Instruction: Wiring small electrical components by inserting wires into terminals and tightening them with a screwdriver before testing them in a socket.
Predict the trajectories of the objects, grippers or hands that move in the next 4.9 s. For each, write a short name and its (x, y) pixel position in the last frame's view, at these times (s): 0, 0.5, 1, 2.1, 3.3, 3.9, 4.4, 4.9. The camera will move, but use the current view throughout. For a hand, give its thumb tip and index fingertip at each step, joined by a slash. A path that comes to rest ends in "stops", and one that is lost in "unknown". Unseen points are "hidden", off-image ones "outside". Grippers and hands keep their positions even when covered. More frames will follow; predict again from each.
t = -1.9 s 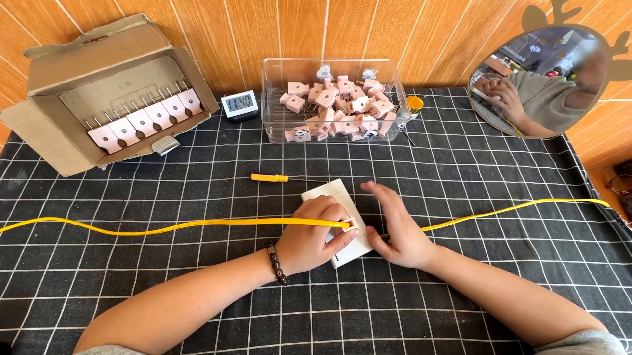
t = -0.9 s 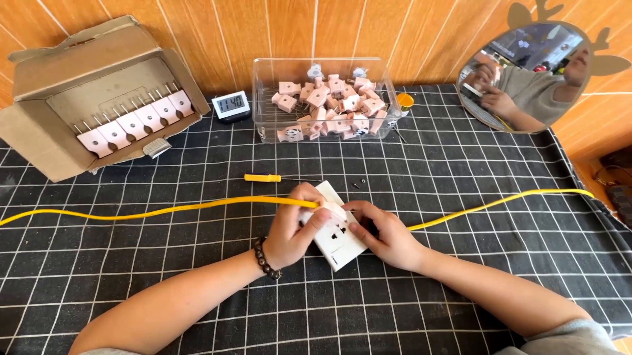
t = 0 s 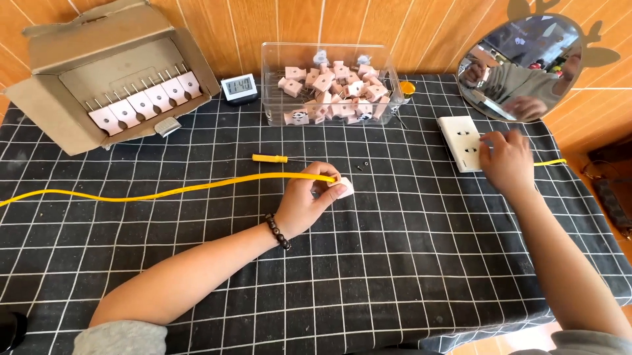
long yellow cable: (173, 191) (192, 192) (202, 185) (198, 185) (197, 187) stops
pink plug casing half: (343, 186) (350, 183) (357, 168) (361, 165) (330, 167) (330, 167) (328, 167) (379, 142)
pink plug casing half: hidden hidden (371, 145) hidden hidden hidden (418, 133) (418, 133)
metal plug prong: hidden hidden hidden (339, 170) (340, 174) (338, 187) stops
left hand: (343, 187)/(338, 180) (347, 190)/(342, 180) (349, 196)/(336, 188) (334, 192)/(331, 192) (338, 190)/(334, 194) (343, 201)/(345, 191) (342, 197)/(339, 195) (339, 196)/(341, 194)
right hand: (485, 145)/(483, 138) (355, 179)/(339, 176) (363, 173)/(346, 161) (359, 178)/(360, 155) (341, 204)/(366, 141) (360, 172)/(389, 121) (339, 203)/(332, 188) (380, 158)/(380, 156)

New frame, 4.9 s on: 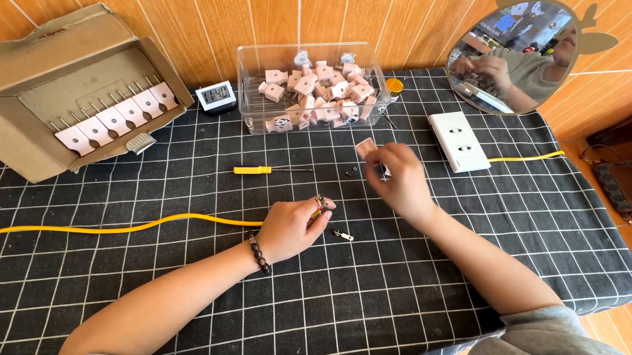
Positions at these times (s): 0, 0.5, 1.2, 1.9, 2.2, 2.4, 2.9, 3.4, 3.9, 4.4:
long yellow cable: (170, 218) (167, 215) (156, 223) (153, 222) (155, 220) (157, 220) (162, 219) stops
yellow-handled screwdriver: (266, 170) (266, 170) (269, 172) (291, 173) (296, 178) (299, 180) (305, 182) (306, 183) (292, 170) (304, 213)
pink plug casing half: (366, 149) (383, 150) stops
metal plug prong: (322, 202) (326, 190) (351, 182) (350, 178) (349, 179) (348, 181) (348, 183) (347, 184) (347, 180) (349, 179)
left hand: (326, 210)/(329, 208) (323, 208)/(325, 197) (269, 180)/(274, 164) (286, 178)/(295, 168) (291, 183)/(297, 177) (293, 183)/(299, 179) (295, 185)/(302, 182) (297, 183)/(297, 181) (299, 178)/(291, 168) (297, 218)/(298, 209)
right hand: (370, 165)/(369, 163) (359, 171)/(356, 163) (356, 181)/(351, 175) (359, 176)/(350, 171) (358, 177)/(349, 169) (358, 178)/(350, 172) (356, 180)/(349, 175) stops

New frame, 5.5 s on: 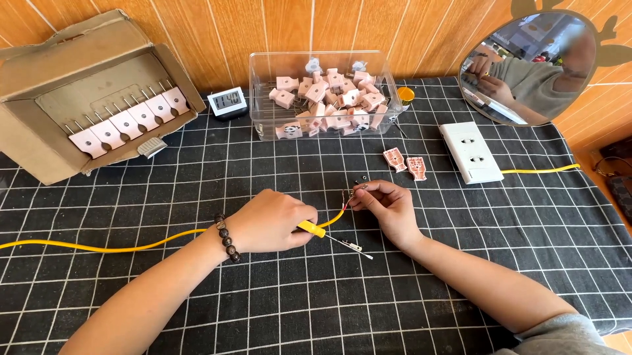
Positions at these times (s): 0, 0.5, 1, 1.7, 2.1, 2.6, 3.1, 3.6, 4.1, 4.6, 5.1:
long yellow cable: (173, 237) (168, 197) (169, 180) stops
yellow-handled screwdriver: (316, 231) (295, 188) (314, 201) (322, 226) (315, 215) (317, 216) (314, 207) (316, 207) (320, 213) (323, 215) (314, 182)
pink plug casing half: (417, 169) (417, 169) (417, 169) (417, 169) (416, 167) (415, 164) (372, 200) (344, 211) (342, 216) (343, 218) (373, 178)
metal plug prong: (355, 191) (354, 195) (347, 201) (337, 218) (331, 210) (332, 212) (333, 208) (336, 209) (337, 214) (338, 215) (368, 170)
left hand: (306, 233)/(307, 229) (285, 191)/(287, 181) (315, 195)/(331, 188) (323, 214)/(331, 214) (320, 211)/(324, 207) (320, 213)/(324, 210) (321, 204)/(328, 202) (326, 208)/(333, 204) (327, 211)/(331, 210) (326, 212)/(333, 209) (313, 189)/(312, 174)
right hand: (359, 192)/(354, 190) (356, 194)/(352, 194) (346, 205)/(341, 202) (373, 186)/(368, 167) (385, 175)/(398, 151) (407, 175)/(417, 153) (379, 217)/(361, 189) (343, 219)/(332, 210) (341, 223)/(329, 216) (340, 223)/(329, 214) (367, 178)/(364, 167)

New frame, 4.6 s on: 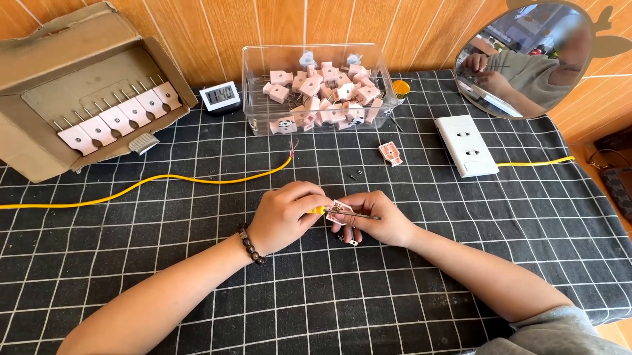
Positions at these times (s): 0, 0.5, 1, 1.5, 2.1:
yellow-handled screwdriver: (319, 210) (310, 177) (314, 191) (314, 190) (320, 196)
pink plug casing half: (340, 213) (369, 173) (369, 174) (367, 176) (363, 184)
metal plug prong: (334, 210) (364, 165) (363, 165) (358, 168) (353, 177)
left hand: (322, 207)/(329, 204) (308, 184)/(308, 169) (312, 192)/(317, 186) (313, 190)/(316, 186) (317, 203)/(318, 194)
right hand: (336, 218)/(326, 209) (363, 172)/(360, 161) (362, 175)/(361, 162) (360, 180)/(359, 164) (359, 187)/(357, 174)

